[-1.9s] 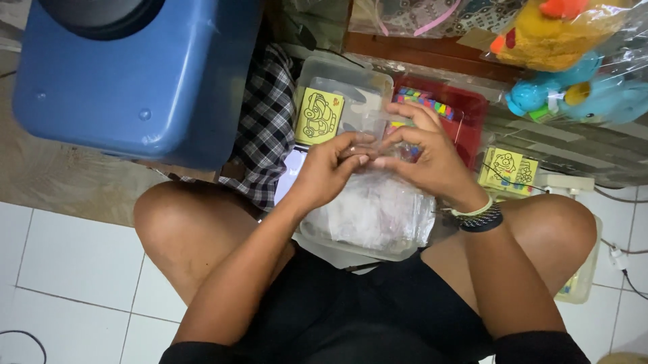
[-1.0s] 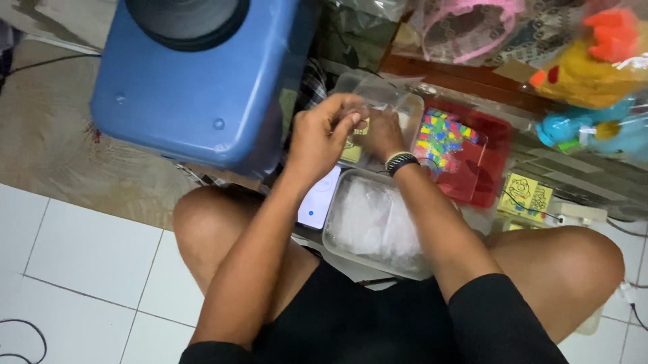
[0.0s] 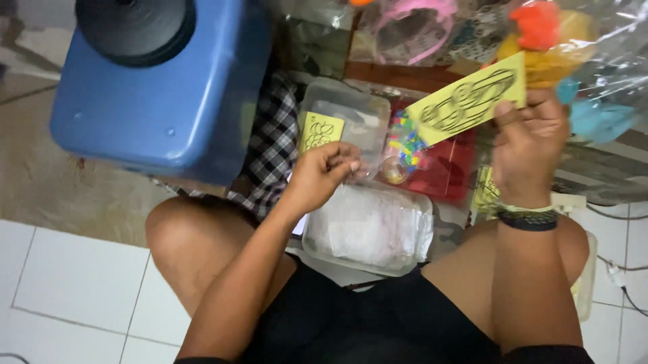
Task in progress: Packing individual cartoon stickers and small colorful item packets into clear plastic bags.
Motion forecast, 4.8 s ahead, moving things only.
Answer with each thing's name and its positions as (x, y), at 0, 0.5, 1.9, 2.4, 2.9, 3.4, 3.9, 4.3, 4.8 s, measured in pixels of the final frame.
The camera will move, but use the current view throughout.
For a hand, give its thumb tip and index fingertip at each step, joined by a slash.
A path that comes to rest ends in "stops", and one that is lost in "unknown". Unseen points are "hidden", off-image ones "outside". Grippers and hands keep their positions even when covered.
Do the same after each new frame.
clear plastic bag: (370, 162) (383, 172) (371, 166) (365, 169) (362, 174) (368, 160) (353, 145) stops
yellow car sticker card: (468, 99) (420, 116) (377, 156) (361, 175) (356, 182) (363, 168) (348, 158) stops
left hand: (354, 167)/(359, 157) (368, 172)/(374, 157) (359, 168)/(364, 155) (355, 167)/(360, 154) (360, 164)/(365, 148) (358, 168)/(358, 160) (342, 160)/(338, 152) stops
right hand: (499, 108)/(515, 102) (450, 110)/(460, 107) (399, 141)/(400, 134) (389, 161)/(388, 143) (380, 173)/(379, 162) (425, 125)/(426, 126) (417, 158)/(422, 154) (419, 158)/(421, 152) (449, 128)/(444, 126)

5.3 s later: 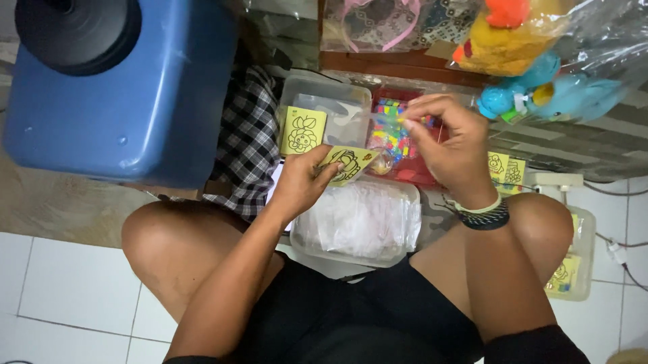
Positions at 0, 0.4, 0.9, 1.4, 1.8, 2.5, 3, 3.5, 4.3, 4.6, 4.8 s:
clear plastic bag: (352, 154) (353, 157) (350, 157) (350, 163) (347, 155) (329, 137) (326, 136) (319, 138) (327, 140) (338, 150) (349, 156)
yellow car sticker card: (347, 164) (349, 166) (346, 165) (348, 168) (344, 164) (326, 146) (325, 147) (319, 149) (326, 151) (337, 158) (348, 163)
small multicolored packet: (395, 125) (390, 137) (380, 143) (364, 159) (363, 156) (340, 149) (341, 152) (333, 154) (339, 156) (347, 164) (355, 171)
thin wooden stick: hidden hidden hidden hidden hidden hidden hidden hidden (376, 147) (406, 125) (394, 125)
left hand: (339, 169)/(339, 159) (340, 171)/(342, 162) (339, 170)/(340, 160) (342, 173)/(343, 162) (340, 167)/(339, 159) (321, 149)/(319, 147) (314, 151)/(314, 148) (309, 152)/(310, 150) (315, 153)/(316, 152) (327, 161)/(329, 152) (334, 168)/(338, 158)
right hand: (403, 122)/(405, 119) (393, 133)/(387, 133) (385, 133)/(380, 130) (368, 146)/(363, 141) (372, 147)/(373, 126) (391, 136)/(388, 134) (373, 176)/(370, 173) (377, 174)/(376, 174) (384, 147)/(382, 147) (419, 117)/(429, 112) (411, 120)/(420, 117)

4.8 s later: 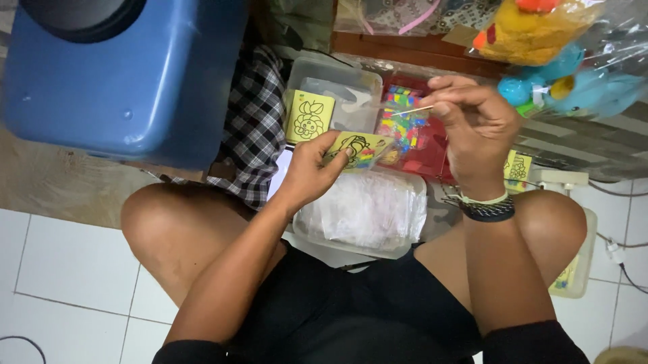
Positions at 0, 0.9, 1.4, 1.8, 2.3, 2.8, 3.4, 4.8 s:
clear plastic bag: (360, 142) (362, 152) (357, 139) (363, 139) (364, 142) (347, 135) (347, 145) (351, 129)
yellow car sticker card: (358, 150) (361, 158) (355, 147) (364, 147) (363, 149) (345, 143) (347, 145) (351, 129)
small multicolored packet: (366, 158) (371, 167) (365, 156) (361, 160) (355, 165) (337, 162) (341, 160) (352, 155)
left hand: (344, 154)/(348, 144) (352, 159)/(357, 152) (348, 150)/(351, 140) (354, 146)/(347, 116) (347, 141)/(337, 105) (333, 133)/(337, 117) (331, 133)/(332, 123) (328, 131)/(323, 125)
right hand: (431, 106)/(442, 103) (370, 134)/(370, 131) (385, 124)/(386, 109) (378, 130)/(377, 134) (387, 111)/(383, 118) (378, 126)/(396, 76) (373, 132)/(372, 121) (376, 122)/(381, 116)

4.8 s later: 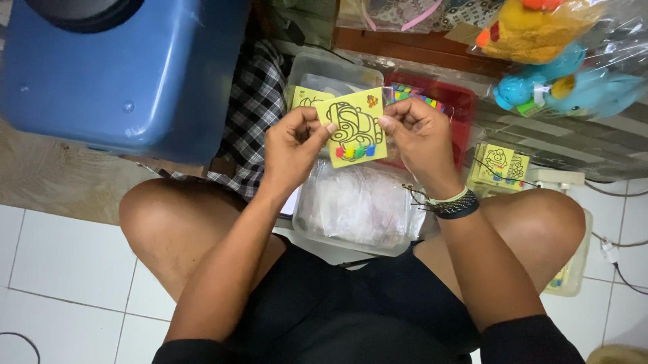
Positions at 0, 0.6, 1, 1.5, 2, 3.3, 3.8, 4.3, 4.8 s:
clear plastic bag: (354, 126) (375, 117) (425, 99) (612, 98) (558, 258) (524, 226) hidden hidden hidden
yellow car sticker card: (354, 126) (374, 117) (425, 99) (612, 98) (558, 258) (524, 226) hidden hidden hidden
small multicolored packet: (355, 152) (379, 144) (434, 134) (590, 143) (545, 267) (516, 235) hidden hidden hidden
clear plastic bag: hidden hidden hidden hidden (338, 198) (324, 200) (352, 198) (351, 166) (364, 150)
left hand: (332, 127)/(326, 121) (356, 157)/(350, 143) (336, 198)/(345, 179) (332, 195)/(334, 186) (333, 190)/(335, 184) (318, 199)/(320, 194) (339, 203)/(349, 202) (317, 165)/(332, 161) (358, 159)/(361, 141)
right hand: (380, 119)/(385, 114) (402, 108)/(407, 104) (467, 94)/(467, 92) (647, 123)/outside (574, 271)/(577, 268) (517, 242)/(533, 237) (640, 170)/(641, 162) (373, 169)/(370, 163) (378, 121)/(378, 113)

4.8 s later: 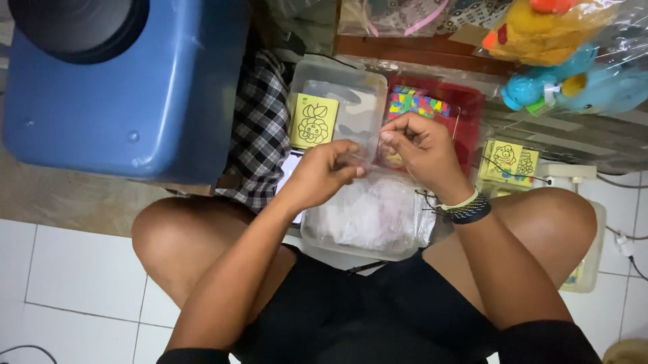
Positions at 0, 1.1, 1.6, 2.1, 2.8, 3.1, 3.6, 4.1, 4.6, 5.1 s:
clear plastic bag: (369, 165) (369, 159) (367, 158) (365, 140) (362, 149) (346, 102) (323, 76) (327, 68) (338, 97) (374, 152)
yellow flower sticker card: (314, 121) (314, 121) (314, 121) (314, 121) (314, 121) (314, 121) (318, 128) (314, 132) (428, 82) (438, 83)
left hand: (363, 174)/(365, 156) (354, 160)/(357, 147) (353, 160)/(356, 147) (359, 166)/(363, 145) (371, 185)/(365, 138) (325, 131)/(329, 111) (301, 106)/(306, 90) (301, 101)/(307, 84) (319, 124)/(322, 109) (353, 152)/(358, 134)
right hand: (382, 136)/(381, 129) (378, 152)/(385, 132) (378, 157)/(382, 144) (370, 161)/(374, 151) (370, 156)/(375, 148) (379, 133)/(381, 113) (325, 123)/(326, 106) (321, 108)/(322, 108) (462, 83)/(465, 80) (470, 88)/(475, 86)

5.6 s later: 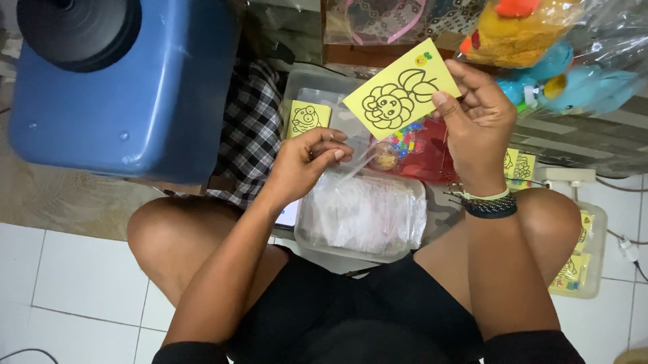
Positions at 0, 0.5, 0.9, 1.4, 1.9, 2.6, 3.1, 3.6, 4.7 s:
clear plastic bag: (356, 162) (349, 160) (352, 150) (347, 156) (344, 163) (344, 125) (335, 121) (336, 125) (343, 128)
yellow flower sticker card: (402, 90) (369, 124) (353, 141) (340, 162) (338, 168) (336, 146) (325, 143) (325, 145) (334, 147)
left hand: (338, 155)/(345, 138) (342, 156)/(347, 142) (340, 157)/(342, 143) (339, 156)/(341, 143) (338, 155)/(342, 140) (326, 149)/(325, 142) (316, 145)/(316, 130) (317, 148)/(317, 133) (324, 149)/(323, 141)
right hand: (435, 91)/(447, 66) (399, 108)/(406, 91) (377, 127)/(381, 118) (362, 153)/(360, 137) (358, 156)/(356, 146) (419, 112)/(415, 100) (402, 153)/(411, 144) (405, 158)/(411, 139) (453, 112)/(455, 106)

